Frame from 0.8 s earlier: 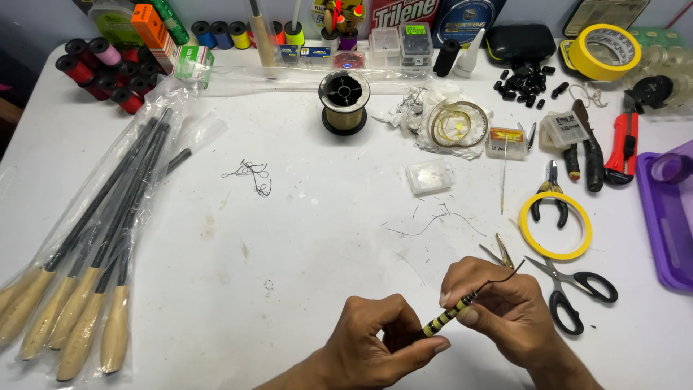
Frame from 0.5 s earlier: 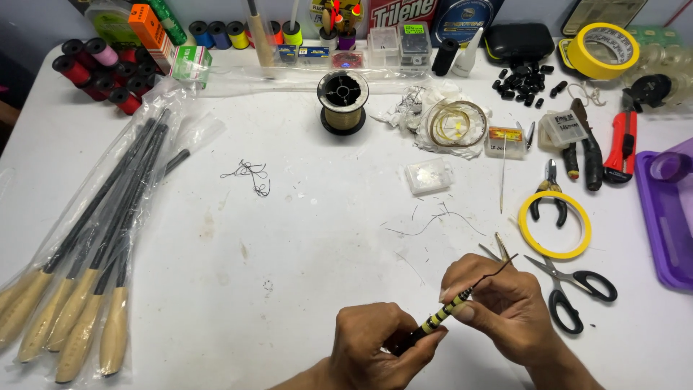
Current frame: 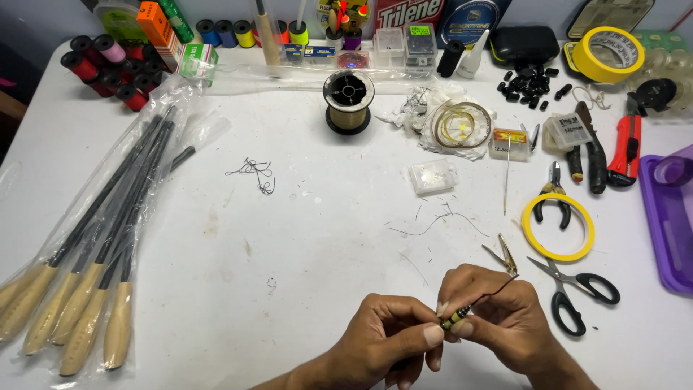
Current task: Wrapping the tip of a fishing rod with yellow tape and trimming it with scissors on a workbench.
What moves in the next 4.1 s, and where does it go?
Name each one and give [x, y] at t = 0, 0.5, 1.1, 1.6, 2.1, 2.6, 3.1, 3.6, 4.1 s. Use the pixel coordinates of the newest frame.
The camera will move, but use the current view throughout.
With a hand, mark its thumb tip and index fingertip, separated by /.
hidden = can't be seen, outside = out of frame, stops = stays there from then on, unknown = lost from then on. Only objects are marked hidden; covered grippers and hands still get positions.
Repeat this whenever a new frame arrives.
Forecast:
black and yellow striped fishing rod: [450, 321] [442, 322] [450, 325] [439, 327] [442, 331] [439, 328] stops
left hand: [439, 329]/[450, 337] [443, 330]/[446, 329] [444, 336]/[454, 340] [444, 335]/[450, 327] [446, 339]/[445, 336] [436, 328]/[441, 319] [441, 334]/[444, 330] [434, 328]/[446, 313] [432, 322]/[441, 308]

